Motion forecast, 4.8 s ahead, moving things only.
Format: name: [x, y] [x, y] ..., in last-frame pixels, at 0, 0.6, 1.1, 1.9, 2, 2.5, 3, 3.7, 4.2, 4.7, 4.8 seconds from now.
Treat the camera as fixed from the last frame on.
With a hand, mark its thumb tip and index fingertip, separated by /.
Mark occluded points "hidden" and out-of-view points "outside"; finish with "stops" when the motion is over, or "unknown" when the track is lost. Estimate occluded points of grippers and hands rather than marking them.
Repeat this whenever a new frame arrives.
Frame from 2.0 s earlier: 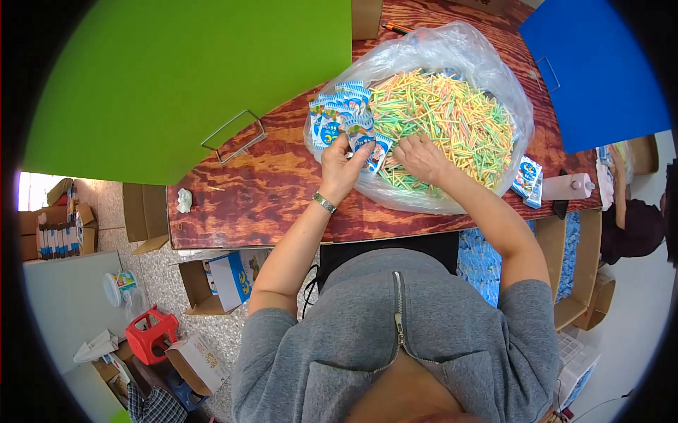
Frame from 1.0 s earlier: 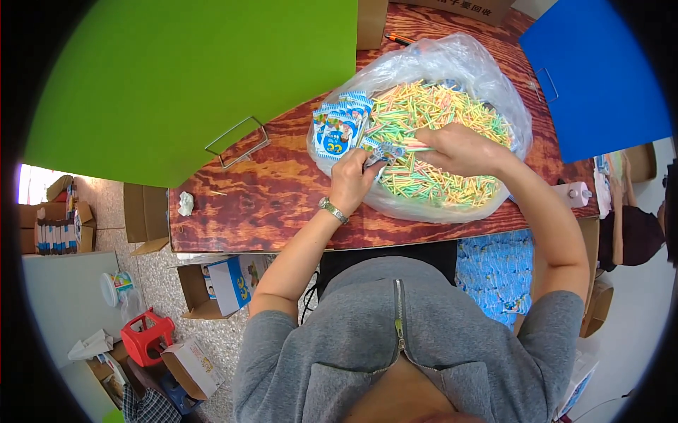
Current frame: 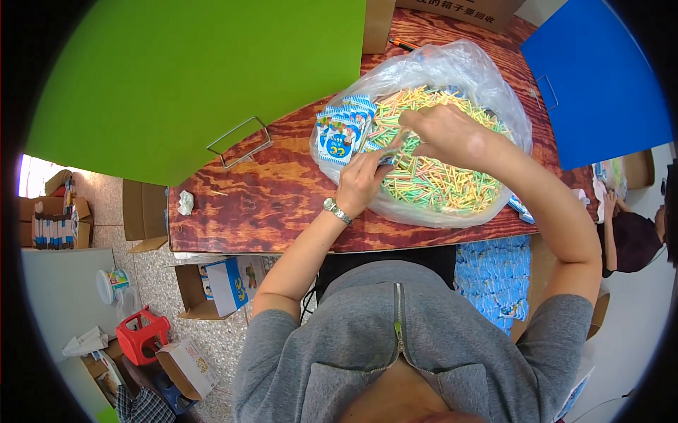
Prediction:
blue and white candy packet: [388, 154] [376, 154] [338, 140] [343, 137] stops
blue and white candy packet: [376, 167] [376, 167] [376, 167] [376, 167] [372, 163] [383, 155] [398, 147] [383, 151] [382, 145] [424, 143] [429, 147]
bunch of pastel candy sticks: hidden hidden hidden hidden hidden hidden hidden hidden [414, 176] [432, 185] [432, 186]
left hand: [390, 166]/[383, 155] [372, 164]/[360, 145] [337, 157]/[326, 142] [344, 151]/[337, 133] [345, 152]/[338, 134] [374, 164]/[367, 156] [390, 163]/[378, 165] [383, 166]/[369, 170] [385, 160]/[379, 164] [422, 147]/[425, 146] [426, 150]/[427, 149]
right hand: [423, 154]/[414, 132] [407, 142]/[394, 121] [355, 131]/[355, 119] [387, 150]/[396, 135] [385, 159]/[395, 147] [403, 147]/[401, 143] [418, 161]/[413, 148] [406, 189]/[405, 184] [423, 181]/[424, 176] [424, 177]/[416, 179] [423, 178]/[416, 181]

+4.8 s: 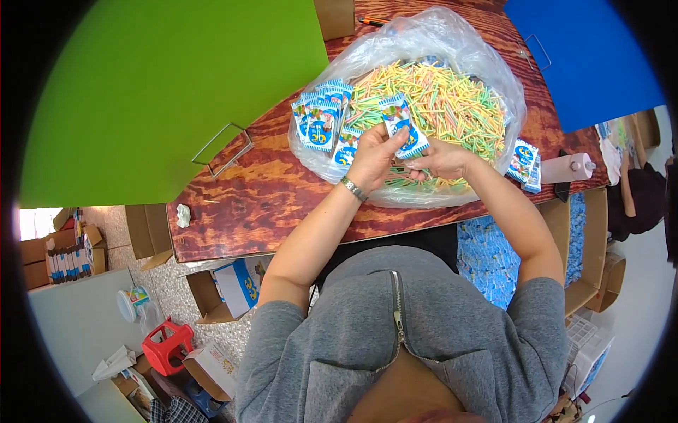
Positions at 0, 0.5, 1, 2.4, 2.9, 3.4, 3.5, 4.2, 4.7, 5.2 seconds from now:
blue and white candy packet: [403, 126] [360, 131] [366, 139] [364, 137] [313, 133] [322, 133] stops
blue and white candy packet: [347, 148] [347, 148] [347, 148] [347, 148] [347, 148] [347, 148] [347, 148] [361, 137] stops
bunch of pastel candy sticks: [417, 165] [421, 127] [391, 126] [380, 122] hidden hidden hidden hidden hidden hidden
left hand: [403, 129]/[405, 128] [370, 144]/[357, 153] [373, 148]/[358, 145] [376, 151]/[364, 135] [311, 140]/[312, 141] [318, 138]/[305, 131] [319, 138]/[307, 130] [358, 148]/[356, 149] [362, 157]/[349, 162] [360, 157]/[353, 162]
right hand: [406, 159]/[400, 162] [417, 133]/[413, 143] [400, 134]/[406, 121] [387, 123]/[379, 100] [367, 133]/[369, 118] [374, 136]/[376, 134] [371, 135]/[375, 132] [363, 135]/[368, 127] [401, 164]/[394, 148] [397, 180]/[395, 167]

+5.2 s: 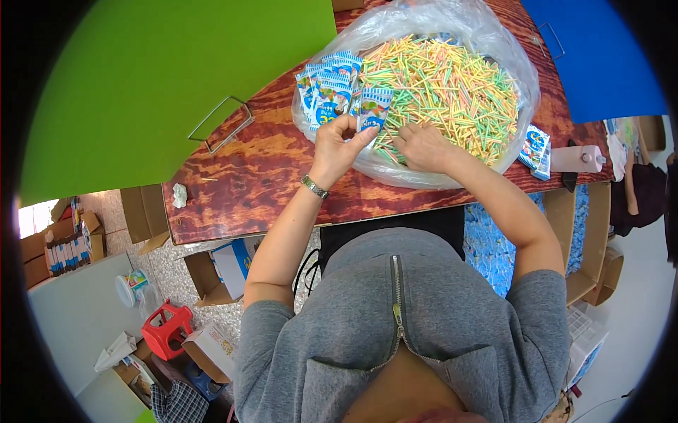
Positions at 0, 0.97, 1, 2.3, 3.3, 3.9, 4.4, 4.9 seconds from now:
blue and white candy packet: [372, 112] [415, 97] [413, 97] [381, 116] [344, 107] [330, 105] stops
bunch of pastel candy sticks: [398, 151] [430, 142] [429, 141] [410, 103] hidden hidden hidden hidden
left hand: [371, 131]/[363, 136] [413, 102]/[419, 101] [413, 102]/[418, 102] [379, 122]/[370, 120] [337, 131]/[328, 119] [335, 128]/[334, 119] [352, 136]/[346, 123] [353, 130]/[341, 109]
right hand: [407, 157]/[405, 144] [424, 127]/[414, 134] [423, 128]/[414, 134] [427, 119]/[440, 110] [362, 106]/[353, 80] [370, 119]/[381, 103] [376, 116]/[378, 109] [378, 110]/[368, 98]

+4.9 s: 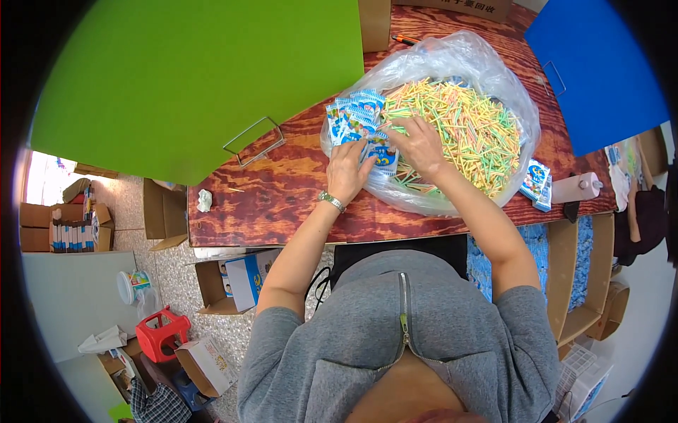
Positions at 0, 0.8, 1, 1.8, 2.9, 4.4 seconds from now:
blue and white candy packet: [381, 149] [422, 156] [430, 154] [401, 141] [424, 109] [419, 146]
bunch of pastel candy sticks: hidden hidden hidden hidden [449, 145] [426, 133]
left hand: [374, 159]/[364, 139] [403, 157]/[394, 160] [411, 161]/[398, 164] [394, 160]/[386, 167] [423, 126]/[427, 121] [415, 159]/[415, 159]
right hand: [397, 142]/[389, 131] [417, 141]/[413, 131] [429, 141]/[420, 130] [450, 160]/[451, 154] [444, 140]/[439, 144] [433, 147]/[431, 132]

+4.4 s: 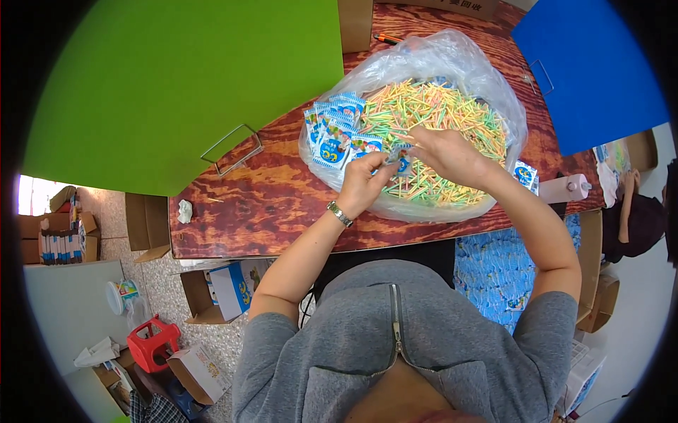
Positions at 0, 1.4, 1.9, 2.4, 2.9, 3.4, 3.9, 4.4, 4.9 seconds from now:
blue and white candy packet: [397, 159] [353, 140] [370, 147] [375, 157] [373, 158] [389, 165] [387, 153] [353, 152] [330, 146]
bunch of pastel candy sticks: [406, 140] [423, 154] [425, 144] [404, 143] [403, 144] hidden hidden hidden hidden
left hand: [395, 167]/[395, 165] [370, 145]/[368, 144] [376, 160]/[361, 165] [382, 168]/[368, 162] [379, 168]/[368, 163] [382, 169]/[380, 160] [390, 166]/[384, 153] [351, 170]/[344, 151] [331, 162]/[316, 150]
right hand: [413, 154]/[411, 138] [422, 169]/[423, 168] [425, 161]/[413, 143] [412, 154]/[392, 129] [421, 155]/[394, 131] [419, 163]/[390, 128] [421, 143]/[413, 128] [365, 148]/[352, 124] [370, 148]/[379, 135]

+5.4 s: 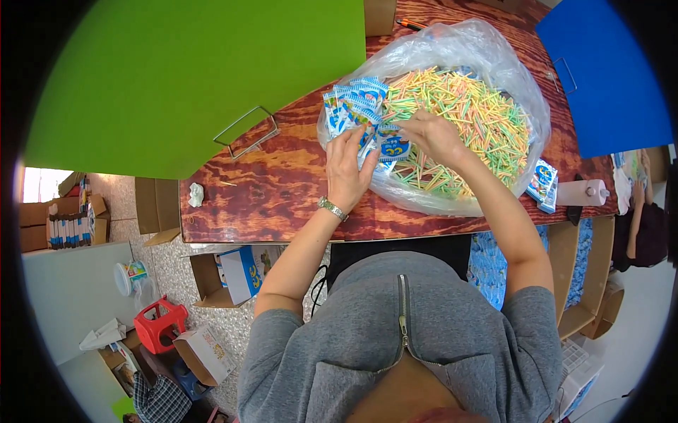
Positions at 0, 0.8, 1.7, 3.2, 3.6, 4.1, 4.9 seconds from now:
blue and white candy packet: [393, 142] [395, 136] [400, 130] [440, 113] [396, 101] [392, 124] [403, 131]
bunch of pastel candy sticks: hidden hidden hidden [458, 157] [449, 139] [447, 142] [456, 147]
left hand: [372, 151]/[360, 127] [384, 144]/[371, 123] [401, 150]/[383, 156] [442, 119]/[448, 116] [407, 114]/[408, 108] [400, 136]/[403, 129] [409, 148]/[393, 155]
right hand: [404, 136]/[396, 125] [410, 122]/[403, 115] [452, 140]/[454, 137] [455, 153]/[451, 161] [453, 147]/[457, 144] [453, 151]/[450, 147] [451, 151]/[442, 153]

